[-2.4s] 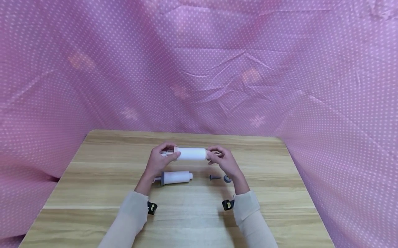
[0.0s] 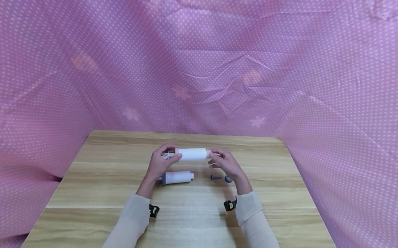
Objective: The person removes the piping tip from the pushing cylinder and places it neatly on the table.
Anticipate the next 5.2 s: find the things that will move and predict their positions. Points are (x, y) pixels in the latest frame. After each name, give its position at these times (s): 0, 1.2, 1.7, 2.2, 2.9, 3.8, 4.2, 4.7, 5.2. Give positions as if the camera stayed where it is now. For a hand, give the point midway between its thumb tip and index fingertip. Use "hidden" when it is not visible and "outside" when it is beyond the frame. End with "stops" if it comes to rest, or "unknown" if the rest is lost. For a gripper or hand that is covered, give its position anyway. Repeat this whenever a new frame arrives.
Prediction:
white piping cylinder with pink plunger: (188, 154) (190, 158) (188, 157) (182, 154) (176, 155) stops
left hand: (176, 151) (176, 154) (175, 154) (169, 152) (165, 153) (167, 153) (167, 156) (166, 154) (165, 147)

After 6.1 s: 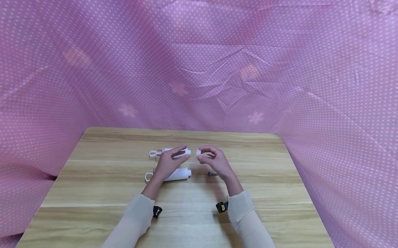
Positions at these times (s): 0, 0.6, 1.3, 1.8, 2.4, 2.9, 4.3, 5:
pink screw ring: (198, 154) (195, 156) (193, 157) stops
slender pink piping tip: (205, 154) (201, 157) (200, 160) stops
left hand: (185, 150) (189, 154) (190, 155) stops
right hand: (196, 153) (192, 156) (193, 160) (197, 161) (201, 160) (201, 159) (198, 158) (197, 159)

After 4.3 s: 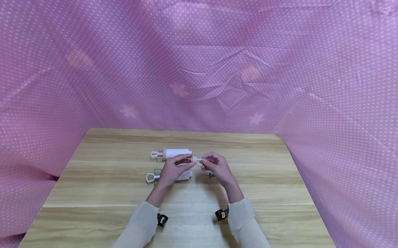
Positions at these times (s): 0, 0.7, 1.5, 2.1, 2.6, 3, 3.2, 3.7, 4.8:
pink screw ring: (195, 160) (196, 161) (195, 159) (197, 161) (198, 161) (202, 160) (204, 160) (209, 159) (223, 154)
slender pink piping tip: (199, 161) (199, 162) (191, 160) (193, 162) (194, 161) (195, 161) (196, 161) (199, 158) (207, 152)
left hand: (190, 159) (192, 160) (191, 159) (193, 162) (193, 161) (192, 160) (193, 159) (192, 156) (202, 151)
right hand: (200, 160) (198, 161) (194, 159) (195, 161) (196, 160) (199, 160) (202, 159) (207, 158) (219, 152)

